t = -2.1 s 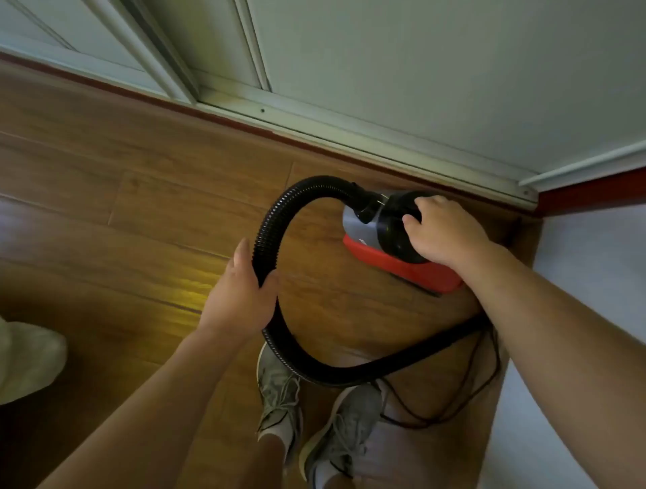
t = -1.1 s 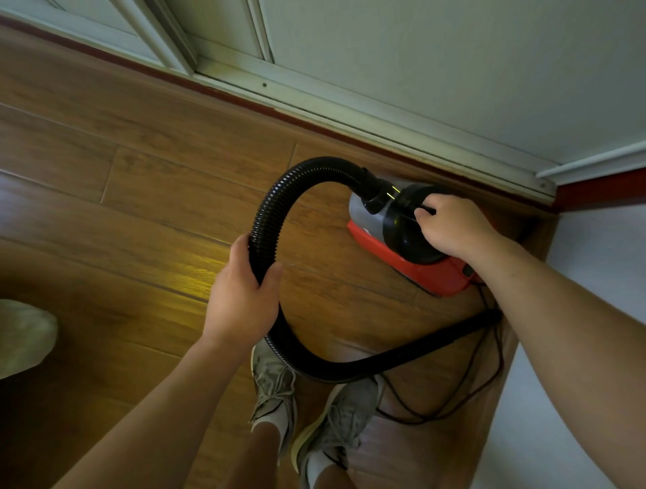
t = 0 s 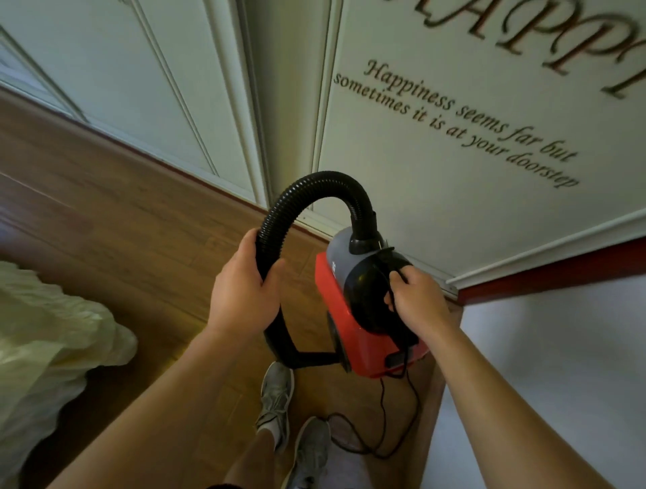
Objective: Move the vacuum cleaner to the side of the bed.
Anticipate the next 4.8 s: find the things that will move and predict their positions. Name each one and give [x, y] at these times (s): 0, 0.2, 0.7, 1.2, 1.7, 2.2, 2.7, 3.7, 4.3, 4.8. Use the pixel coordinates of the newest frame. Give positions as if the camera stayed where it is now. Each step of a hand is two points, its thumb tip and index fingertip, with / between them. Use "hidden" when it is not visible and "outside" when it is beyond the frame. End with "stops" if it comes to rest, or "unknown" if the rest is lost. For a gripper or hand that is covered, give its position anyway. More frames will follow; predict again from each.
red and black vacuum cleaner: [369, 305] [369, 313] outside hidden hidden hidden hidden hidden hidden hidden
black ribbed vacuum hose: [268, 262] [224, 243] hidden hidden hidden hidden hidden hidden hidden hidden
black power plug with cord: [389, 259] [390, 239] [257, 47] hidden hidden hidden hidden hidden hidden hidden
left hand: [279, 260]/[268, 230] [242, 244]/[224, 202] unknown
right hand: [393, 270]/[385, 288] [397, 254]/[386, 282] [280, 89]/[251, 225] unknown

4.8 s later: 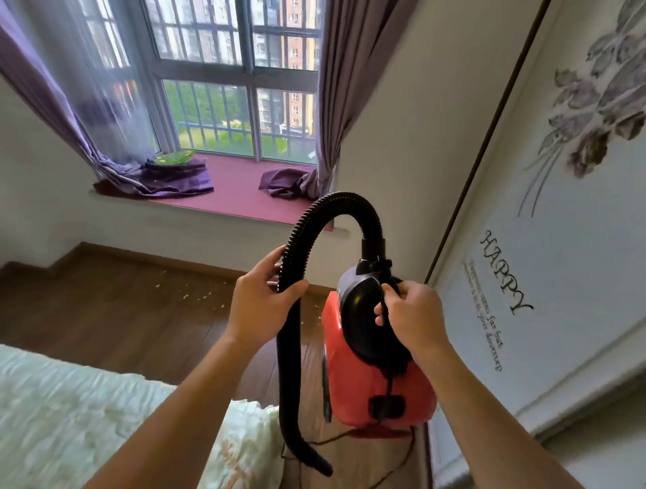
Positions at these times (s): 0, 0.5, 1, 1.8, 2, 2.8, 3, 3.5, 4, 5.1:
red and black vacuum cleaner: [376, 348] [353, 241] [301, 194] [193, 163] [162, 163] [34, 157] [7, 152] outside outside outside
black ribbed vacuum hose: [291, 282] [282, 205] [241, 165] [126, 144] [91, 149] outside outside outside outside outside
black power plug with cord: [384, 270] [345, 188] [291, 153] [166, 132] [131, 134] outside outside outside outside outside
left hand: [305, 280]/[292, 242] [292, 200]/[278, 176] [250, 163]/[235, 145] [135, 137]/[114, 129] [98, 144]/[75, 132] outside outside outside outside outside
right hand: [388, 285]/[380, 295] [349, 199]/[345, 208] [294, 161]/[294, 168] [171, 137]/[172, 143] [138, 139]/[140, 145] [6, 135]/[8, 140] outside outside outside outside

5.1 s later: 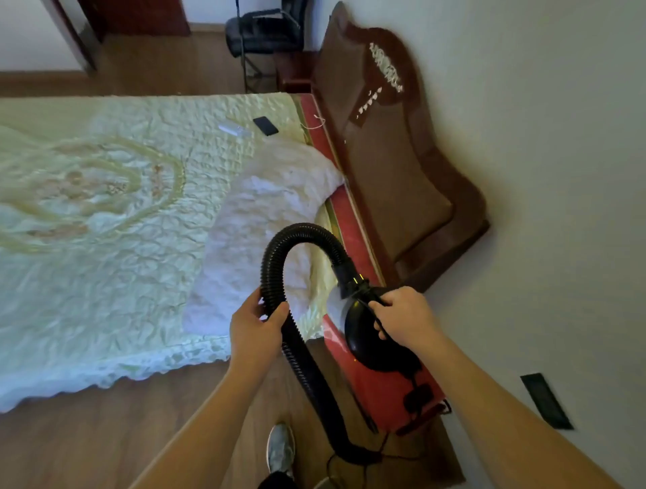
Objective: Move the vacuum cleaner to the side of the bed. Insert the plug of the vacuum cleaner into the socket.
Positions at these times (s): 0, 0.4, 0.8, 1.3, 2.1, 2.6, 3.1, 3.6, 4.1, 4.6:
red and black vacuum cleaner: [382, 358] [351, 358] [344, 363] [332, 369] [325, 372] [320, 370] [327, 368] stops
black ribbed vacuum hose: [276, 305] [238, 318] [246, 350] [255, 378] [260, 396] [262, 405] [275, 402] [282, 399] [283, 405] [282, 409]
black power plug with cord: [364, 291] [321, 305] [308, 331] [300, 352] [297, 368] [298, 369] [309, 362] stops
left hand: [286, 302]/[284, 287] [255, 325]/[254, 317] [252, 358]/[253, 352] [258, 384]/[257, 378] [262, 399]/[254, 393] [264, 408]/[254, 403] [279, 406]/[271, 400] [283, 404]/[273, 397] [284, 410]/[272, 403] [283, 412]/[272, 405]
right hand: [373, 303]/[377, 322] [332, 315]/[339, 328] [316, 336]/[329, 343] [307, 354]/[320, 356] [305, 369]/[312, 371] [304, 369]/[312, 371] [315, 363]/[322, 364] [318, 360]/[324, 362] [318, 356]/[313, 354] [317, 356]/[315, 355]

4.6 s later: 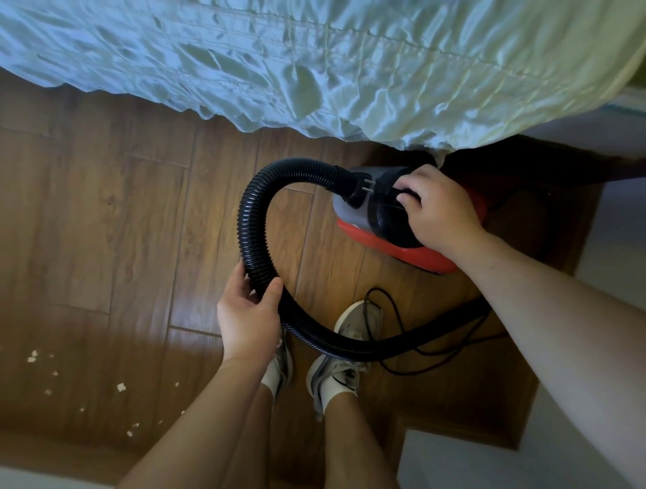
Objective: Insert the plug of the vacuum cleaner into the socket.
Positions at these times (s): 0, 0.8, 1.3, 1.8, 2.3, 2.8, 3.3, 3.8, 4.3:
black ribbed vacuum hose: [266, 286] [258, 287] [330, 312] stops
black power plug with cord: [385, 190] [451, 179] [583, 158] outside outside hidden hidden hidden hidden
left hand: [275, 277]/[257, 251] [278, 273]/[234, 227] [409, 276]/[384, 207] outside outside outside outside outside outside
right hand: [403, 191]/[396, 185] [466, 198]/[464, 187] [573, 187]/[587, 178] outside outside unknown

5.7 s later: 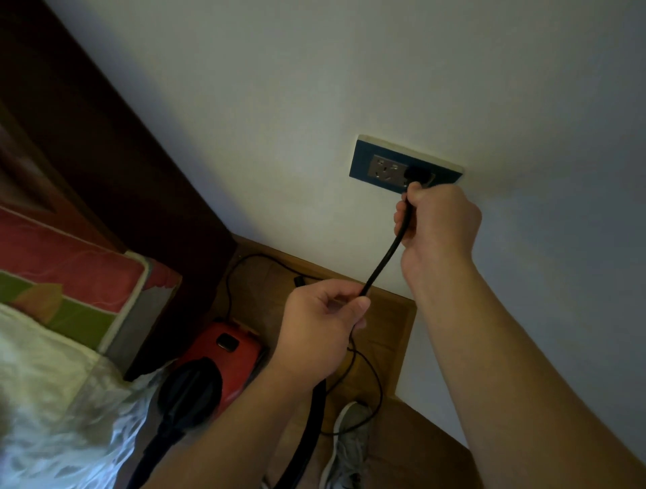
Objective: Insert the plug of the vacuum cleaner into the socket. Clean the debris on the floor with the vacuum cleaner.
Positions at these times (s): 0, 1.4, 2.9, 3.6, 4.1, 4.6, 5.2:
left hand: [361, 299]/[365, 291] [366, 361]/[358, 302] unknown
right hand: [409, 188]/[404, 190] [411, 230]/[419, 191] unknown

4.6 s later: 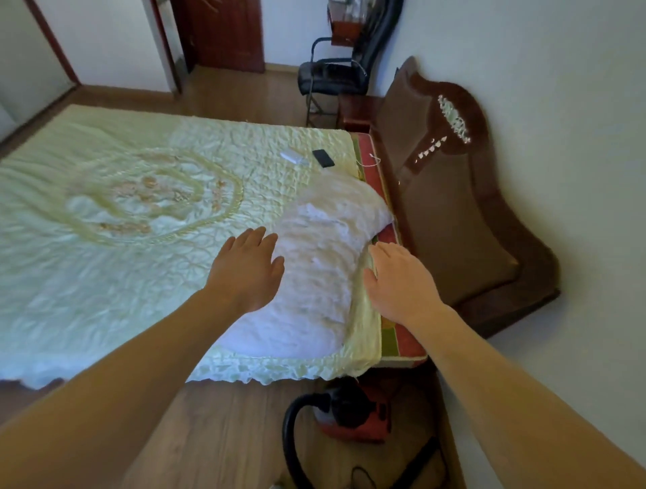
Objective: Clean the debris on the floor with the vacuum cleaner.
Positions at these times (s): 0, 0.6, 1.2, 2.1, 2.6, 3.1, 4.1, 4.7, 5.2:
red and black vacuum cleaner: [351, 410] [351, 410] [351, 410] [351, 410] [351, 410] [339, 414] [313, 420] stops
black ribbed vacuum hose: [297, 472] [297, 472] [297, 472] [289, 471] [285, 463] [270, 455] [250, 452] [232, 454] [218, 458]
left hand: [279, 257]/[271, 232] [223, 346]/[206, 328] [232, 414]/[221, 406] [290, 455]/[284, 455] [287, 449]/[279, 440] [277, 451]/[270, 441] [262, 445]/[255, 436] [248, 452]/[239, 437] [237, 451]/[227, 439]
right hand: [366, 266]/[371, 252] [290, 316]/[286, 297] [271, 385]/[276, 383] [289, 439]/[274, 432] [290, 437]/[275, 432] [280, 414]/[270, 405] [264, 425]/[247, 419] [251, 416]/[239, 407] [238, 433]/[226, 426]

